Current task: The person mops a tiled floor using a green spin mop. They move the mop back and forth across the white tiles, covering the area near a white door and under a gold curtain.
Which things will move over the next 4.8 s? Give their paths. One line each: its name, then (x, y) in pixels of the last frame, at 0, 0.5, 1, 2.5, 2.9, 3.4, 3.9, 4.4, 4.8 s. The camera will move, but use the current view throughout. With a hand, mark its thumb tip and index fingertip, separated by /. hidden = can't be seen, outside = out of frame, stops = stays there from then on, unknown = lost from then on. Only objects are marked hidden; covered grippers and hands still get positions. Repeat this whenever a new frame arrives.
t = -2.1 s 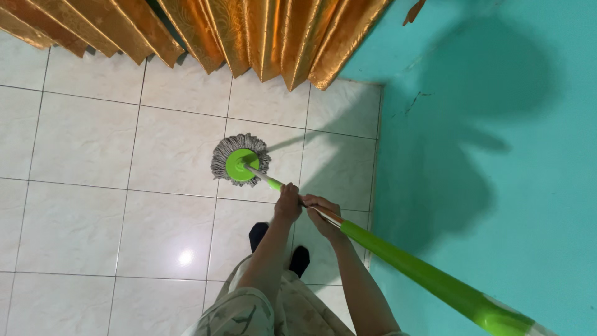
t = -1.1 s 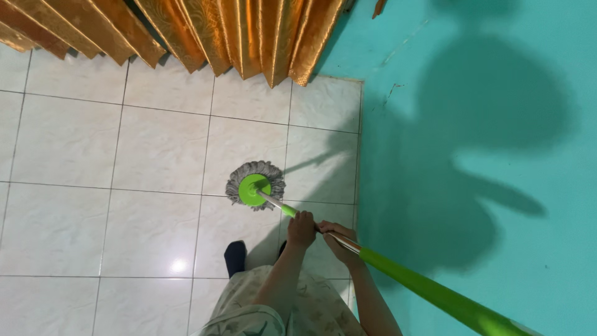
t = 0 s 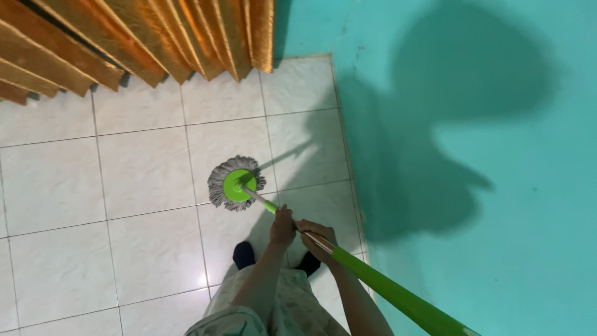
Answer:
green spin mop: (336, 253) (345, 255) (320, 243) (325, 223) (325, 204) (326, 186) (320, 190) (328, 214) (349, 245)
left hand: (294, 222)/(292, 208) (305, 218)/(305, 206) (290, 203)/(292, 190) (295, 173)/(296, 159) (296, 155)/(298, 142) (298, 139)/(298, 125) (293, 144)/(293, 126) (302, 167)/(301, 153) (327, 217)/(325, 201)
right hand: (303, 234)/(301, 227) (314, 230)/(314, 222) (293, 214)/(296, 208) (299, 187)/(302, 180) (300, 168)/(302, 159) (296, 149)/(299, 132) (292, 146)/(295, 127) (302, 172)/(306, 152) (327, 225)/(329, 201)

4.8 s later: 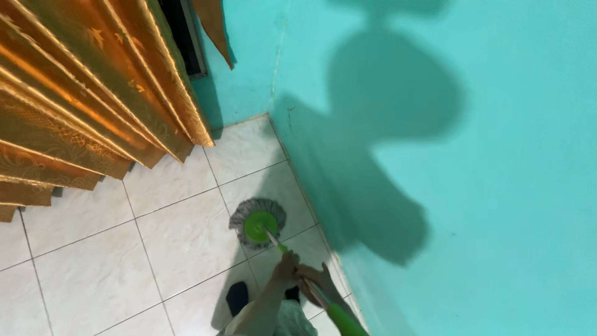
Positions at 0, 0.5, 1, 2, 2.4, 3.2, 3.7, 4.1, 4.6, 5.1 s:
green spin mop: (326, 303) (332, 286) (306, 261) (278, 261) outside outside outside outside outside outside
left hand: (303, 274)/(299, 257) (315, 271)/(315, 265) (289, 235)/(293, 228) (265, 217)/(267, 206) (291, 291)/(289, 276) outside outside outside outside outside
right hand: (299, 289)/(297, 264) (347, 317)/(339, 294) (308, 278)/(312, 264) (274, 265)/(279, 247) outside/(305, 330) outside outside outside outside outside

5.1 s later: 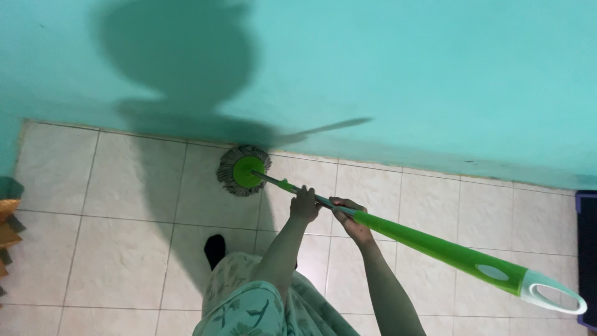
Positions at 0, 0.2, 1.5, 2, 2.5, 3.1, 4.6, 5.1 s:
green spin mop: (358, 216) (362, 214) (293, 215) (327, 215) (317, 174) (253, 162) (231, 161) (247, 111)
left hand: (321, 204)/(313, 191) (327, 203)/(320, 192) (268, 206)/(261, 199) (295, 208)/(288, 201) (280, 178)/(272, 176) (223, 184)/(215, 183) (220, 184)/(205, 184) (232, 138)/(218, 138)
right hand: (334, 209)/(332, 202) (338, 204)/(336, 198) (268, 210)/(266, 202) (300, 213)/(298, 204) (284, 183)/(280, 180) (223, 183)/(217, 182) (206, 187)/(193, 185) (221, 136)/(210, 134)

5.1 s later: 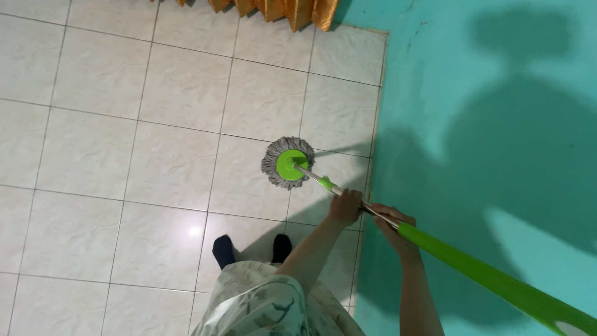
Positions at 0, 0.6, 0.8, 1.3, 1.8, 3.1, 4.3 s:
green spin mop: (403, 229) (370, 221) (341, 214) (282, 205) (290, 206) (387, 223) (276, 198)
left hand: (362, 210)/(358, 198) (321, 206)/(321, 200) (297, 204)/(296, 196) (245, 199)/(244, 191) (254, 194)/(252, 185) (345, 204)/(340, 197) (257, 197)/(247, 182)
right hand: (376, 217)/(374, 207) (341, 215)/(338, 210) (312, 211)/(310, 206) (253, 204)/(252, 195) (267, 203)/(265, 194) (364, 211)/(362, 205) (256, 198)/(253, 190)

